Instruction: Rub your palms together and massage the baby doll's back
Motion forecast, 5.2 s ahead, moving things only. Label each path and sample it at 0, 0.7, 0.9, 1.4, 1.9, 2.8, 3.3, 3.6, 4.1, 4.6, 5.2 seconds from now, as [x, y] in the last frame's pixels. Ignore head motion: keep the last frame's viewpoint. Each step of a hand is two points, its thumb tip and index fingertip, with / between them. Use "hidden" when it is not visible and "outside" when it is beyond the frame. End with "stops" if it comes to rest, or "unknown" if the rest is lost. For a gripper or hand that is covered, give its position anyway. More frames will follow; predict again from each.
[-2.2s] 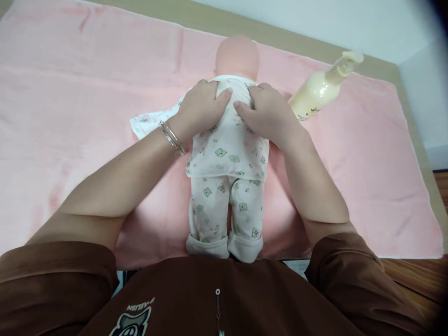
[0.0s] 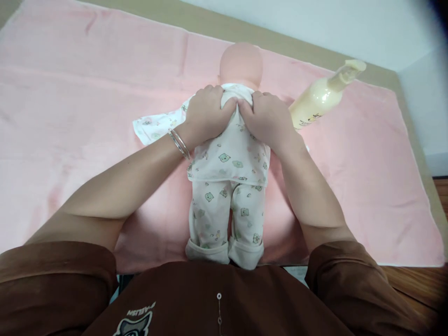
left hand: [231, 98]/[226, 109] [231, 98]/[227, 106] [232, 98]/[226, 104] [234, 111]/[235, 120] [230, 102]/[226, 110] [233, 118]/[240, 119] [235, 113]/[234, 111] [223, 100]/[223, 108] [229, 110]/[229, 116] [233, 116]/[231, 113] [231, 99]/[225, 106]
right hand: [241, 97]/[249, 111] [241, 93]/[249, 105] [241, 93]/[249, 104] [244, 95]/[248, 107] [241, 101]/[247, 116] [248, 91]/[248, 108] [250, 94]/[253, 113] [240, 109]/[240, 109] [244, 98]/[249, 110] [247, 98]/[249, 112] [241, 95]/[249, 112]

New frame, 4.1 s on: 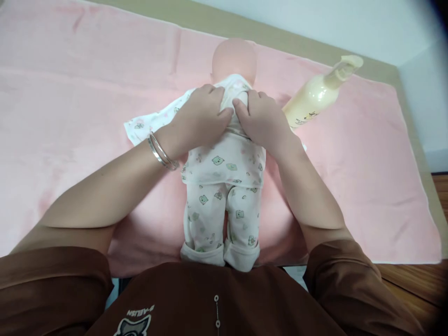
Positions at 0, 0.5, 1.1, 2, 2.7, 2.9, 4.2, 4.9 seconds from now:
left hand: [223, 110]/[222, 116] [227, 116]/[225, 113] [225, 98]/[219, 105] [223, 98]/[217, 101] [224, 97]/[217, 107] [220, 114]/[226, 112] [223, 117]/[233, 112] [226, 105]/[221, 98]
right hand: [237, 98]/[243, 110] [240, 97]/[244, 111] [235, 95]/[244, 111] [236, 94]/[244, 108] [236, 113]/[240, 115] [246, 98]/[244, 118] [239, 98]/[245, 113] [237, 95]/[246, 111]

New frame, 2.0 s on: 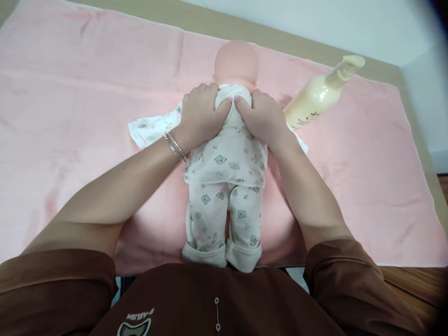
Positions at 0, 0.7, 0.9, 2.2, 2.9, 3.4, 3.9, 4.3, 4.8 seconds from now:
left hand: [225, 98]/[220, 102] [227, 98]/[219, 107] [222, 114]/[229, 113] [226, 117]/[236, 113] [228, 106]/[223, 99] [232, 101]/[221, 104] [230, 106]/[223, 106] [223, 106]/[221, 116] [226, 104]/[222, 113]
right hand: [238, 94]/[246, 109] [238, 113]/[242, 116] [249, 98]/[246, 119] [241, 98]/[247, 113] [240, 95]/[248, 111] [241, 96]/[247, 108] [241, 95]/[247, 107] [243, 117]/[243, 113] [240, 109]/[245, 122]

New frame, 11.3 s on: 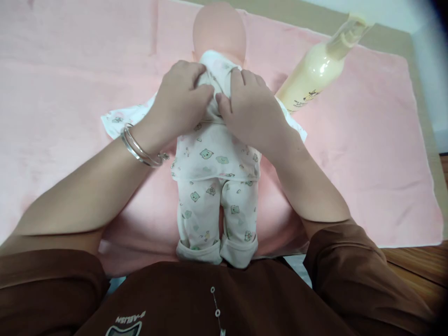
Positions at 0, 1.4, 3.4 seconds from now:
baby doll in white patterned pajamas: [218, 143] [215, 143] [235, 151]
left hand: [212, 97]/[198, 97] [210, 83]/[211, 79] outside
right hand: [220, 92]/[223, 89] [225, 105]/[214, 65] outside

